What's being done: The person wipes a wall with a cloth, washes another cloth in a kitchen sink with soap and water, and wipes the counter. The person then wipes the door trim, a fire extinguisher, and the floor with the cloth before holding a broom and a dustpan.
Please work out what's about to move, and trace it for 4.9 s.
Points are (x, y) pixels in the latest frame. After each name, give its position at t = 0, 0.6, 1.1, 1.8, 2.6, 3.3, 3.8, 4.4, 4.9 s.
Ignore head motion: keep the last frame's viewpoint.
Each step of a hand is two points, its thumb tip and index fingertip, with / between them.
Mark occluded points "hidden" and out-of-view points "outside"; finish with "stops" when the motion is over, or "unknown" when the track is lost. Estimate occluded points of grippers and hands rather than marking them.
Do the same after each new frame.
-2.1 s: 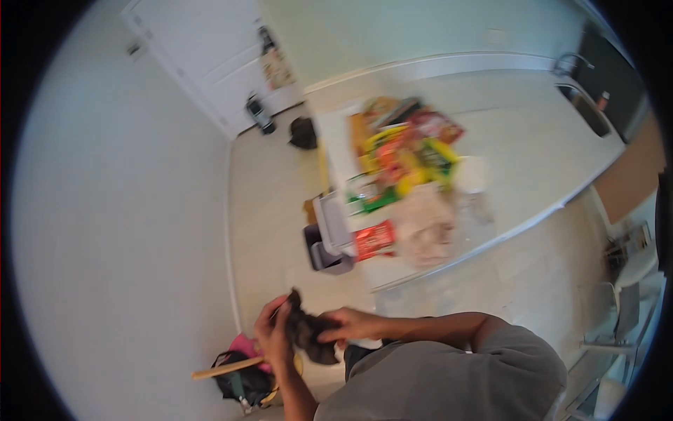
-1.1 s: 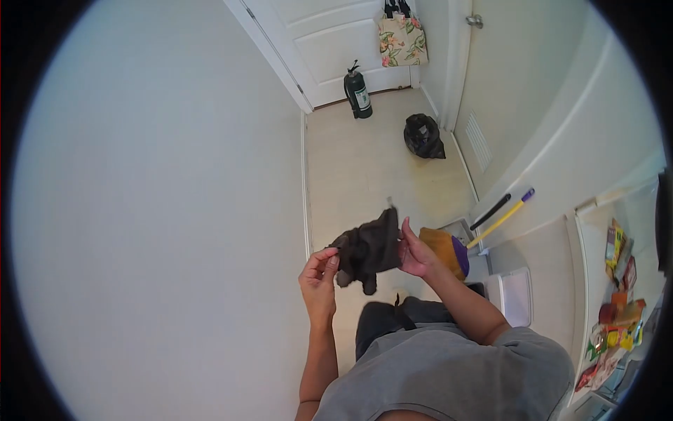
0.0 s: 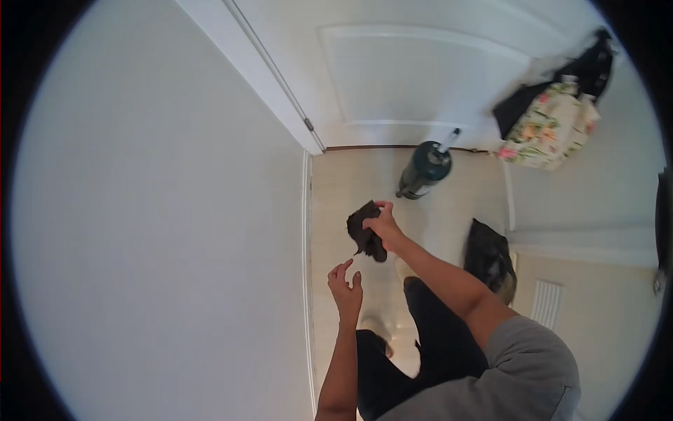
dark brown cloth: (366, 230) (335, 177) (323, 197) (327, 174) (370, 155) (373, 215) (321, 212) (321, 256) (344, 216)
left hand: (357, 275)/(351, 264) (353, 234)/(333, 217) (351, 237)/(333, 218) unknown
right hand: (362, 224)/(373, 206) (328, 190)/(325, 177) (328, 206)/(322, 200) (332, 179)/(326, 168) (368, 162)/(372, 155) (373, 231)/(371, 221) (322, 228)/(314, 218) (330, 261)/(318, 260) (347, 229)/(339, 220)

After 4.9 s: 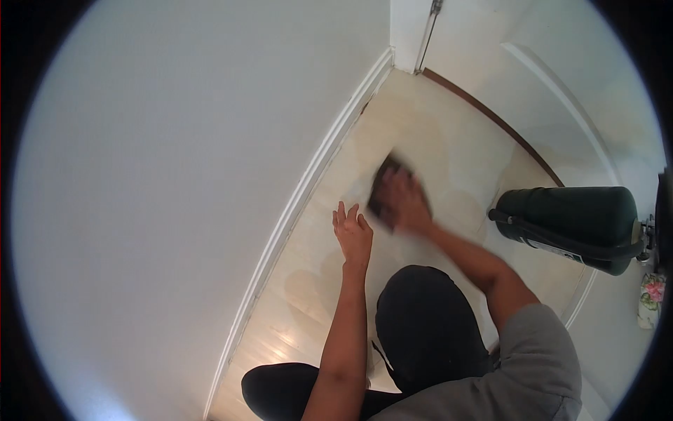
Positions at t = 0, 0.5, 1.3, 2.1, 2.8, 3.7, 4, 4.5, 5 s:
dark brown cloth: (394, 189) (359, 122) (381, 65) (396, 61) (386, 57) outside (392, 29) outside (404, 22)
left hand: (361, 216)/(357, 204) (387, 241)/(357, 199) (385, 241)/(357, 186) (378, 242)/(355, 194) (375, 236)/(357, 185) (372, 236)/(355, 184) (370, 231)/(355, 186) (365, 221)/(355, 186) (363, 221)/(355, 184)
right hand: (387, 214)/(382, 192) (349, 133)/(357, 119) (370, 67)/(386, 59) (391, 71)/(391, 58) (389, 59)/(395, 55) outside (391, 30)/(394, 23) outside (399, 27)/(394, 16)

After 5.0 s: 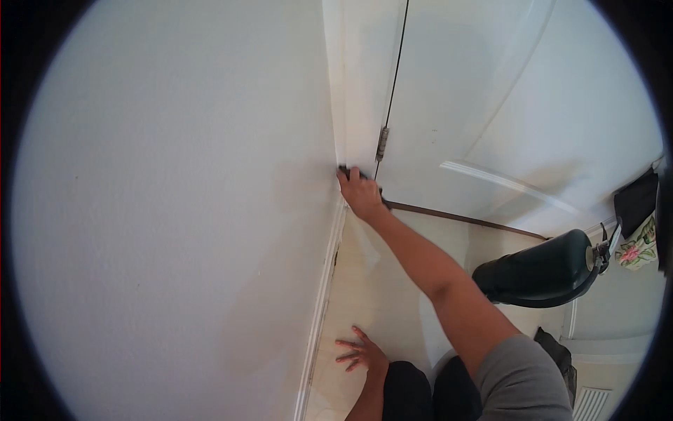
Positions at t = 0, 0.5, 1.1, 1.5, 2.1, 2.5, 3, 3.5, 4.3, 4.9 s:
dark brown cloth: (351, 175) (440, 137) (408, 71) (417, 166) (356, 217) (478, 248) (406, 318) (580, 306) (590, 273) (572, 242)
left hand: (368, 350)/(351, 327) (372, 353)/(352, 327) (376, 354)/(352, 327) (368, 352)/(350, 327) (375, 356)/(352, 326) (387, 357)/(354, 328) (379, 363)/(354, 337) (569, 277)/(554, 257) (576, 269)/(575, 251) (562, 268)/(554, 203)
right hand: (348, 182)/(341, 171) (435, 148)/(444, 136) (408, 85)/(408, 69) (417, 167)/(417, 158) (346, 233)/(347, 225) (456, 252)/(469, 244) (412, 345)/(410, 330) (577, 313)/(580, 302) (598, 262)/(593, 243) (578, 255)/(568, 244)

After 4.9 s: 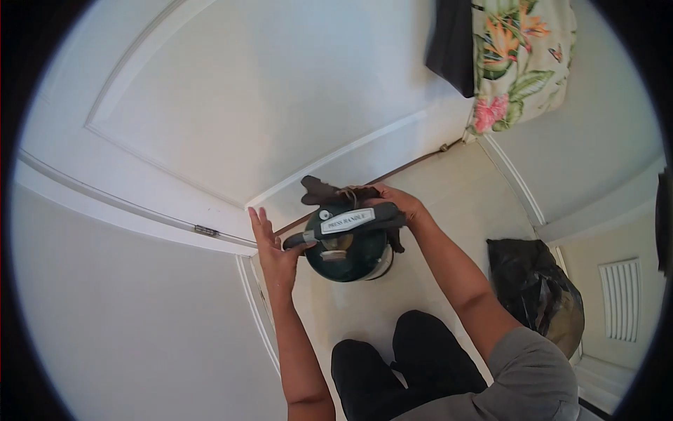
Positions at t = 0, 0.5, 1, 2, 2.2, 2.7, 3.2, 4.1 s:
dark brown cloth: (342, 196) (312, 208) (385, 239) (332, 239) (385, 262) (366, 297) (375, 299) (354, 277)
dark green fire extinguisher: (349, 240) (346, 245) (331, 256) (362, 266) (359, 272) (363, 273) (371, 251) (399, 252)
left hand: (313, 244)/(257, 209) (311, 240)/(271, 200) (301, 231)/(305, 212) (337, 316)/(303, 281) (339, 314)/(296, 286) (331, 341)/(296, 311) (315, 352)/(299, 337) (345, 260)/(353, 252)
right hand: (361, 201)/(346, 198) (318, 223)/(313, 226) (380, 239)/(381, 231) (362, 243)/(343, 229) (385, 282)/(374, 263) (369, 316)/(344, 311) (381, 313)/(369, 311) (412, 269)/(402, 257)

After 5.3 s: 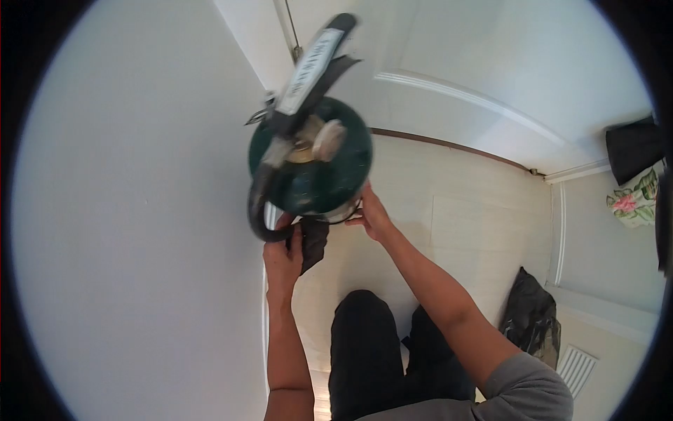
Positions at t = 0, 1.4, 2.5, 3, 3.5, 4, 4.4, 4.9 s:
dark brown cloth: (310, 242) (466, 170) (547, 250) (547, 195) (440, 160) (547, 216) (469, 261) (509, 207)
dark green fire extinguisher: (311, 158) (291, 176) (298, 188) stops
left hand: (297, 230)/(296, 218) (332, 204)/(302, 210) (456, 246)/(450, 226) stops
right hand: (366, 177)/(352, 180) (467, 189)/(469, 180) (536, 247)/(544, 245) (538, 191)/(545, 184) (432, 174)/(433, 166) (543, 217)/(547, 212) (468, 268)/(468, 257) (500, 214)/(501, 202)

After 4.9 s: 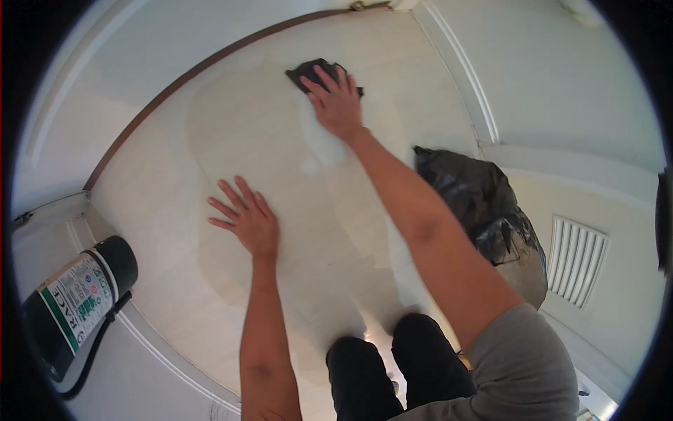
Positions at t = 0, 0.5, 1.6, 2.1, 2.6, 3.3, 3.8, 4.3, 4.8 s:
dark brown cloth: (322, 78) (366, 300) (458, 126) (508, 247) (475, 268) (484, 295) (500, 303) (506, 296) (541, 327)
black plastic trash bag: (486, 219) (486, 219) (388, 300) (464, 181) (467, 141) (480, 147) stops
left hand: (257, 194)/(237, 176) (492, 255)/(475, 223) (308, 381)/(310, 342) (427, 149)/(437, 133) (460, 103)/(460, 101) (486, 252)/(476, 235) (378, 325)/(368, 294) (373, 326)/(367, 293) (371, 324)/(365, 294)
right hand: (311, 99)/(302, 82) (369, 312)/(355, 306) (443, 134)/(447, 117) (498, 244)/(507, 234) (468, 282)/(470, 268) (474, 307)/(479, 297) (500, 297)/(506, 297) (502, 294)/(508, 291) (536, 329)/(542, 322)

